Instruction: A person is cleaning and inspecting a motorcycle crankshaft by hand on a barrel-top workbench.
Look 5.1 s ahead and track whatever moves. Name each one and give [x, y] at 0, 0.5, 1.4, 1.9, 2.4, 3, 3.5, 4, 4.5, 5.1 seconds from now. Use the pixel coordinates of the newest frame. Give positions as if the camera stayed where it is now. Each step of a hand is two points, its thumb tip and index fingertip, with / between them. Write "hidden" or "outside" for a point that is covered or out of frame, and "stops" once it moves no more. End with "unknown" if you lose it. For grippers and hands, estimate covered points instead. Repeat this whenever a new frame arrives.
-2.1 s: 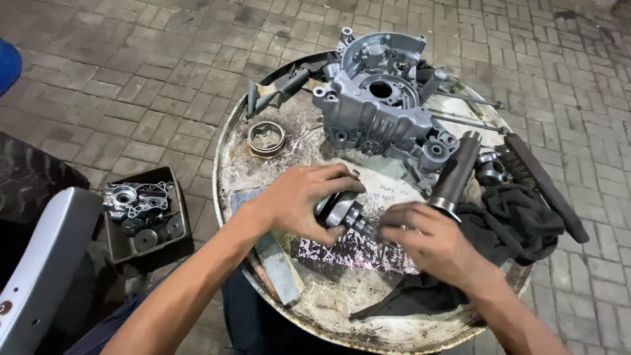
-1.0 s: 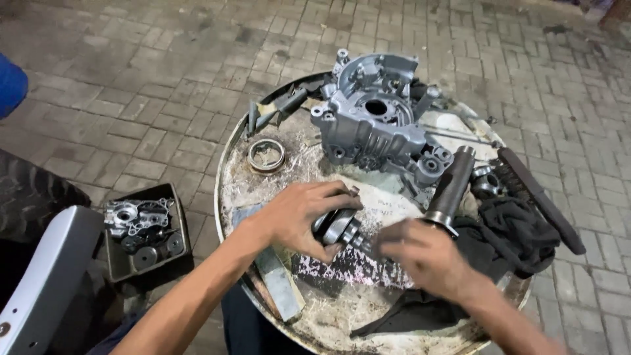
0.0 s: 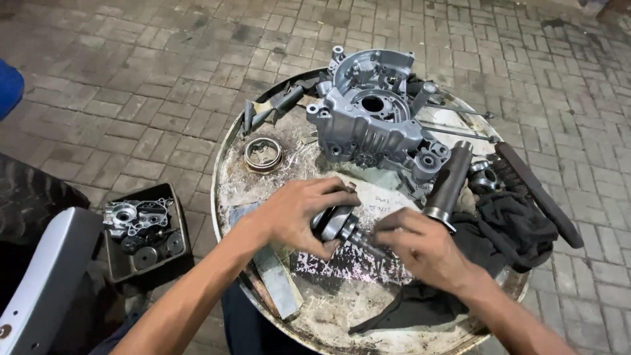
small dark sandpaper piece: [375, 240] [383, 233] [368, 249] [365, 250] [366, 246] [376, 239] [376, 237] [401, 225] [391, 228] [385, 234]
left hand: [339, 250]/[362, 201] [334, 259]/[355, 209] [335, 259]/[357, 211] [335, 261]/[354, 210] [339, 253]/[356, 206] [340, 242]/[358, 193] [344, 243]/[359, 193] stops
right hand: [393, 235]/[378, 240] [391, 235]/[386, 232] [387, 245]/[368, 254] [379, 258]/[356, 264] [386, 260]/[352, 261] [398, 243]/[370, 244] [400, 245]/[371, 246] [409, 225]/[394, 221] [385, 240]/[384, 210] [378, 236]/[365, 224]

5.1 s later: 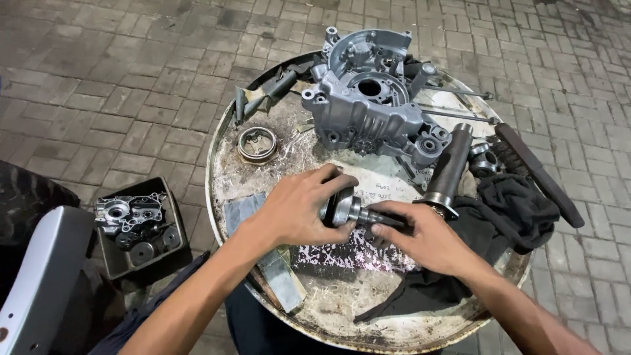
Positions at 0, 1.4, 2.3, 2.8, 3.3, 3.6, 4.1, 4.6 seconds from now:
small dark sandpaper piece: [387, 223] [403, 217] [393, 212] [393, 215] [392, 213] [389, 215] [391, 214] [393, 209]
right hand: [380, 225]/[367, 213] [395, 217]/[389, 220] [383, 213]/[376, 208] [380, 218]/[374, 211] [379, 215]/[377, 210] [378, 219]/[372, 213] [379, 214]/[374, 213] [378, 206]/[376, 205]

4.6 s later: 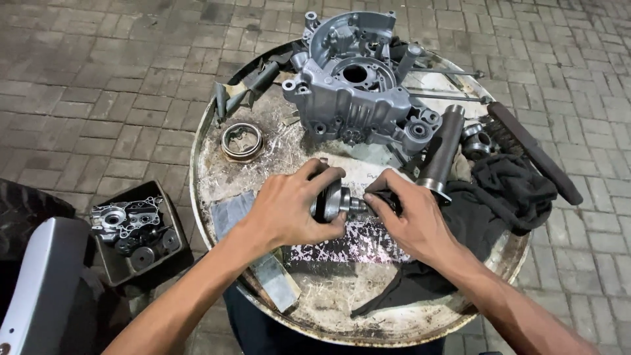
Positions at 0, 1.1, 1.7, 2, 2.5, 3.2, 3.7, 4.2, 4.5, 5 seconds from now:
steel motorcycle crankshaft: [333, 200] [333, 199] [327, 214] [327, 218] [329, 217] [328, 213] stops
small dark sandpaper piece: [385, 201] [399, 200] [376, 227] [373, 228] [382, 232] [372, 231] [373, 231] [373, 229] [371, 226] [374, 216]
left hand: [346, 224]/[343, 177] [345, 222]/[342, 178] [334, 244]/[341, 195] [330, 254]/[342, 198] [334, 254]/[347, 192] [332, 239]/[340, 191] [331, 243]/[337, 194] [333, 241]/[338, 193] stops
right hand: [369, 199]/[367, 198] [395, 194]/[389, 187] [376, 238]/[375, 223] [380, 233]/[376, 228] [380, 244]/[377, 230] [379, 243]/[370, 237] [385, 236]/[366, 235] [382, 227]/[366, 228] [379, 224]/[363, 223] [381, 216]/[367, 216]

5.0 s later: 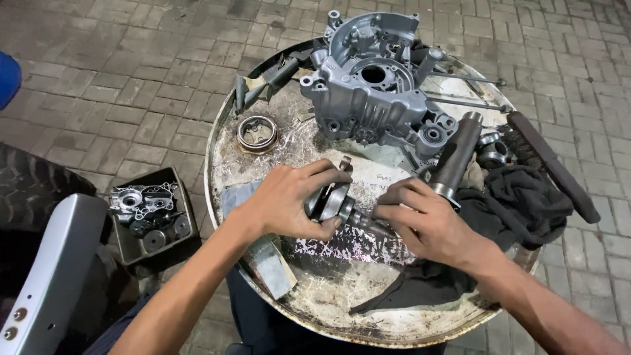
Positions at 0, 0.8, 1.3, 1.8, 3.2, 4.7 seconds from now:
small dark sandpaper piece: [381, 214] [376, 224] [369, 229] [364, 223] [364, 223] [368, 237]
right hand: [387, 215]/[373, 214] [379, 227]/[372, 226] [378, 233]/[363, 236] [377, 233]/[357, 233] [376, 238]/[353, 240] [383, 236]/[363, 243]

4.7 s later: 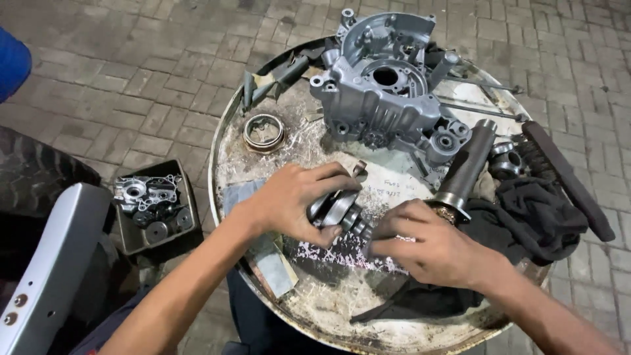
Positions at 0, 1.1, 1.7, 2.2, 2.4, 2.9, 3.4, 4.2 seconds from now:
small dark sandpaper piece: [374, 246] [395, 224] [377, 222] [397, 250] [378, 250] [390, 241] [394, 242] [383, 251]
left hand: [339, 241]/[357, 192] [330, 245]/[338, 194] [336, 248]/[349, 198] [341, 244]/[343, 193] [348, 237]/[345, 186] [349, 222]/[352, 173] [349, 216]/[355, 173] [350, 223]/[356, 184]
right hand: [390, 245]/[369, 251] [405, 229]/[390, 227] [386, 225]/[375, 224] [400, 261]/[391, 259] [387, 265]/[374, 264] [399, 262]/[386, 251] [398, 265]/[386, 250] [391, 269]/[379, 267]

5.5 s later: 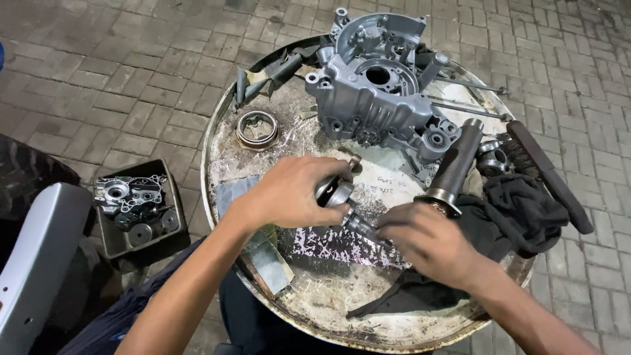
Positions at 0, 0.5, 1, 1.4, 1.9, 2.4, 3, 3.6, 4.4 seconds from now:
small dark sandpaper piece: [385, 235] [379, 248] [386, 232] [372, 250] [380, 238] [392, 230] [388, 238] [379, 252] [384, 249]
left hand: [348, 215]/[352, 173] [349, 211]/[345, 195] [351, 210]/[356, 181] [346, 212]/[346, 192] [346, 210]/[350, 187] [346, 213]/[351, 173] [345, 212]/[350, 171] [344, 216]/[353, 177] [343, 223]/[348, 179]
right hand: [391, 237]/[380, 234] [376, 265]/[372, 259] [382, 239]/[384, 238] [369, 273]/[365, 262] [379, 243]/[372, 248] [403, 242]/[389, 234] [401, 255]/[379, 247] [396, 286]/[370, 270] [388, 259]/[378, 255]

